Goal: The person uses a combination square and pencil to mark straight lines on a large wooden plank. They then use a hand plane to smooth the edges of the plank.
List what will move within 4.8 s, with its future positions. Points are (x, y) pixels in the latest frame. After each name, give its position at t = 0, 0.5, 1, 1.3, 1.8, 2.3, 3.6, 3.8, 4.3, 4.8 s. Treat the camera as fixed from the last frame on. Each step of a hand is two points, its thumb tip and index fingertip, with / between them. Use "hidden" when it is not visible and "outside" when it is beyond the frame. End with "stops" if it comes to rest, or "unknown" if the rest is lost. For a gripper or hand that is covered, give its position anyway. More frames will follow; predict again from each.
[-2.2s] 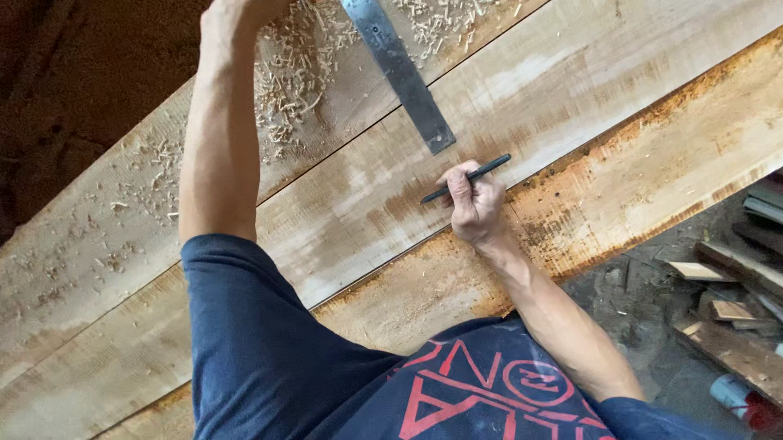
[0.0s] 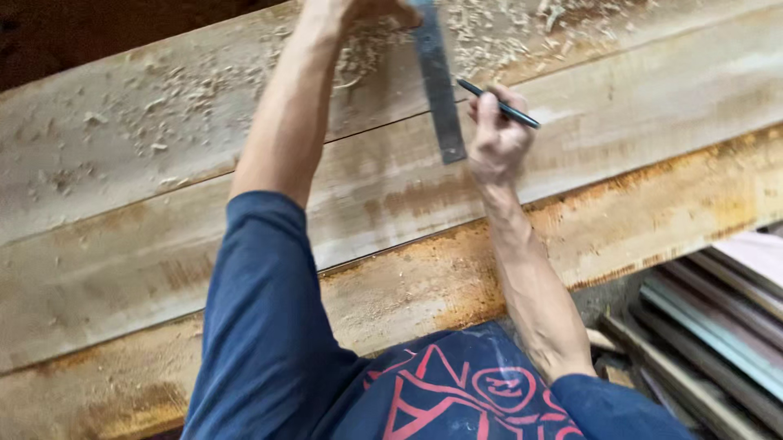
metal try square with red handle: hidden (435, 59) (441, 57) (436, 43) (428, 35) (435, 43) (434, 54) (433, 54) (423, 45) (427, 93)
dark marking pencil: (498, 104) (487, 147) (486, 63) (504, 116) (536, 119) (548, 137) (516, 111) (536, 90) (516, 78) (569, 200)
right hand: (492, 97)/(490, 89) (481, 135)/(478, 134) (480, 55)/(468, 73) (492, 105)/(481, 116) (520, 110)/(516, 108) (537, 126)/(527, 120) (505, 104)/(499, 105) (515, 84)/(507, 82) (501, 71)/(494, 72) (543, 193)/(540, 186)

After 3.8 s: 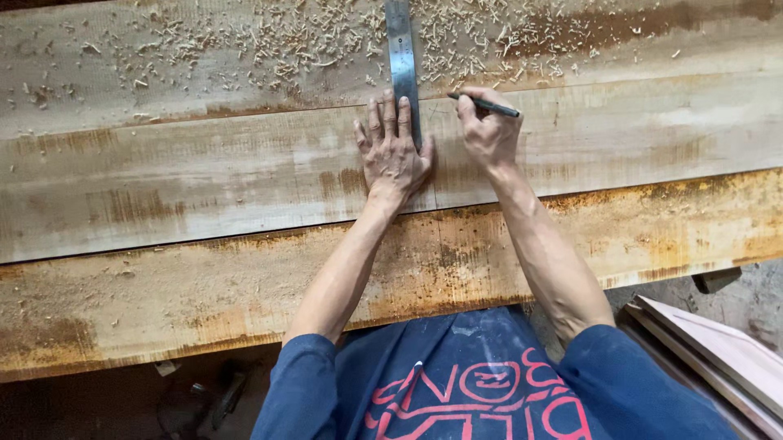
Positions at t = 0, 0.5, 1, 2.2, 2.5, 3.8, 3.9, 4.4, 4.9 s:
metal try square with red handle: (403, 61) (395, 52) (395, 96) (394, 69) (395, 66) (396, 114) (396, 112) (393, 102) (391, 91)
dark marking pencil: (485, 104) (469, 91) (505, 206) (477, 118) (496, 97) (491, 232) (504, 233) (516, 224) (542, 211)
left hand: (424, 139)/(399, 100) (409, 137)/(392, 104) (392, 139)/(387, 102) (398, 146)/(391, 105) (400, 144)/(393, 103) (394, 134)/(386, 104) (395, 133)/(385, 107) stops
right hand: (467, 95)/(461, 94) (457, 83)/(451, 84) (483, 195)/(481, 190) (465, 109)/(462, 113) (485, 85)/(481, 87) (472, 221)/(469, 220) (478, 224)/(475, 223) (500, 217)/(498, 215) (516, 202)/(509, 202)

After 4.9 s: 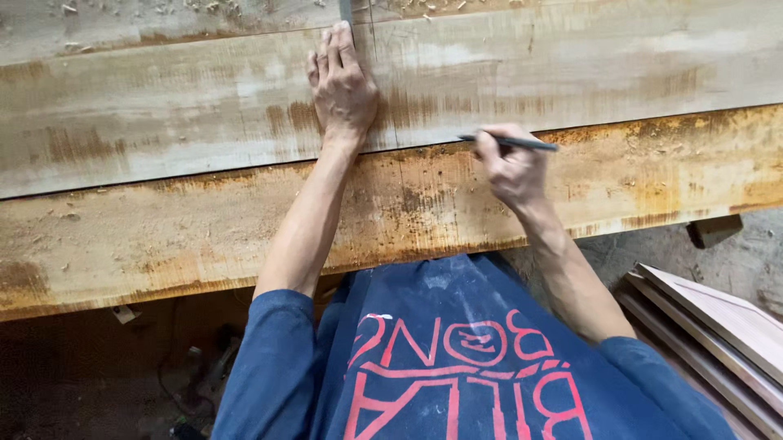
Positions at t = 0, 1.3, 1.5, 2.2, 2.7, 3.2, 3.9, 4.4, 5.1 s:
metal try square with red handle: (345, 10) outside outside outside (753, 192) outside outside (754, 24) (760, 28)
dark marking pencil: (509, 142) (524, 133) (577, 162) (641, 268) outside outside outside (769, 78) outside
left hand: (353, 55)/(341, 20) (351, 56)/(337, 24) (335, 47)/(321, 17) outside (746, 143)/(738, 137) outside (751, 37)/(739, 15) (756, 32)/(746, 15) (739, 43)/(739, 28)
right hand: (481, 132)/(474, 134) (514, 117)/(508, 122) (557, 140)/(549, 145) (641, 255)/(627, 248) (771, 319)/(749, 311) outside outside (761, 89)/(752, 104) (766, 92)/(757, 105)

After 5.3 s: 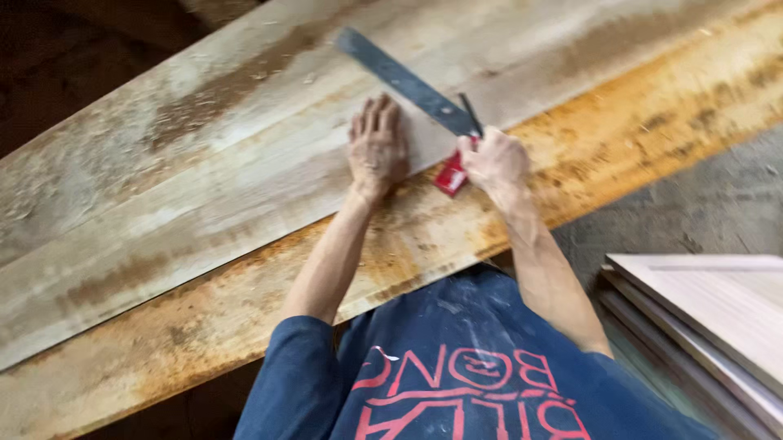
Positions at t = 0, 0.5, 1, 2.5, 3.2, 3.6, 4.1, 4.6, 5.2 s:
metal try square with red handle: (425, 98) (424, 98) (449, 123) (472, 203) (477, 193) (478, 194) stops
dark marking pencil: (472, 120) (465, 128) (492, 153) (535, 251) (548, 247) (553, 240) (581, 243) (546, 198) (508, 152)
left hand: (399, 131)/(392, 100) (397, 126)/(390, 112) (398, 143)/(391, 123) (463, 227)/(463, 198) (484, 292)/(507, 239) (483, 287)/(501, 242) (490, 288)/(505, 240) (490, 288)/(509, 240) (496, 289)/(509, 240)
right hand: (462, 137)/(480, 147) (455, 139)/(469, 150) (473, 170)/(482, 174) (496, 255)/(516, 272) (516, 244)/(528, 265) (518, 240)/(530, 263) (571, 233)/(551, 234) (533, 189)/(530, 186) (496, 147)/(496, 137)

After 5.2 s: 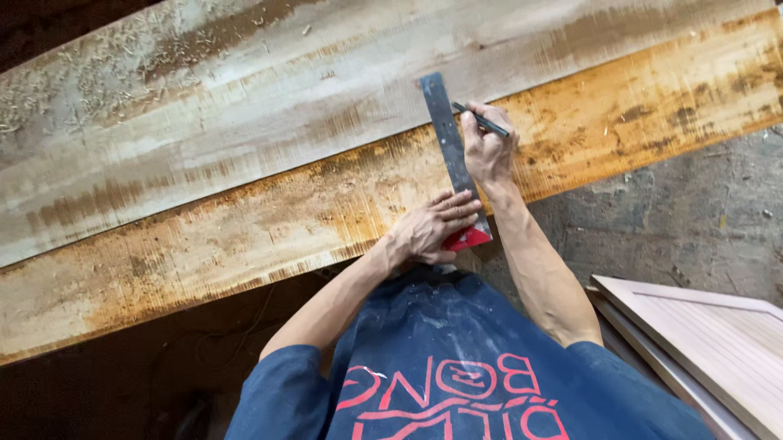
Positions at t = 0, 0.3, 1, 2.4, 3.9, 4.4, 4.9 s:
metal try square with red handle: (455, 159) (455, 162) (448, 134) (452, 156) (527, 143) (509, 152) (481, 159)
dark marking pencil: (481, 120) (487, 121) (419, 145) (472, 178) (588, 198) (560, 198) (534, 205)
left hand: (457, 260)/(475, 213) (458, 262)/(475, 213) (422, 102)/(425, 66) (425, 100)/(428, 65) (505, 140)/(468, 101) (455, 139)/(413, 111) (446, 148)/(413, 113)
right hand: (469, 113)/(471, 104) (474, 113)/(474, 110) (435, 131)/(445, 143) (479, 161)/(484, 178) (541, 198)/(557, 209) (520, 204)/(540, 216) (493, 213)/(516, 228)

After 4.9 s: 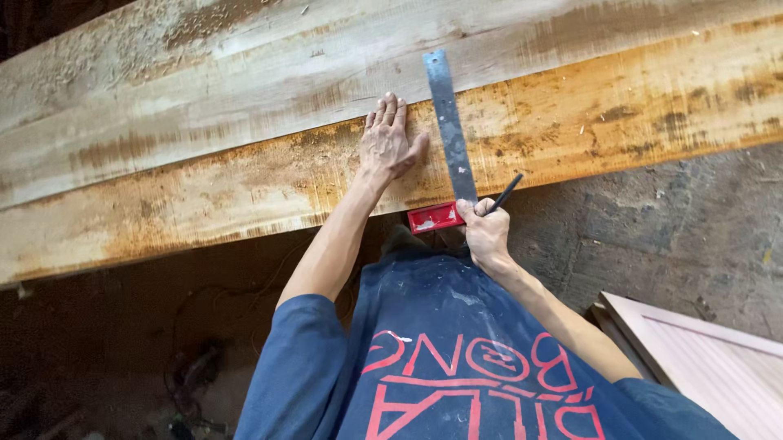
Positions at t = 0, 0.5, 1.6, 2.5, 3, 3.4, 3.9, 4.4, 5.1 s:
metal try square with red handle: (454, 147) (421, 153) (456, 147) (471, 140) (472, 136) (476, 136) (496, 128) (516, 128) (533, 127)
dark marking pencil: (502, 198) (463, 205) (505, 217) (520, 217) (524, 220) (535, 220) (581, 224) (562, 195) (616, 209)
left hand: (423, 134)/(397, 97) (406, 155)/(392, 117) (360, 101)/(340, 68) (457, 230)/(480, 174) (459, 231)/(482, 189) (462, 228)/(483, 189) (483, 223)/(503, 184) (504, 224)/(527, 185) (517, 222)/(539, 179)
right hand: (462, 202)/(480, 219) (429, 205)/(443, 221) (462, 204)/(474, 222) (481, 206)/(493, 228) (483, 206)/(496, 227) (500, 205)/(506, 229) (591, 213)/(560, 213) (563, 178)/(546, 181) (622, 193)/(598, 195)

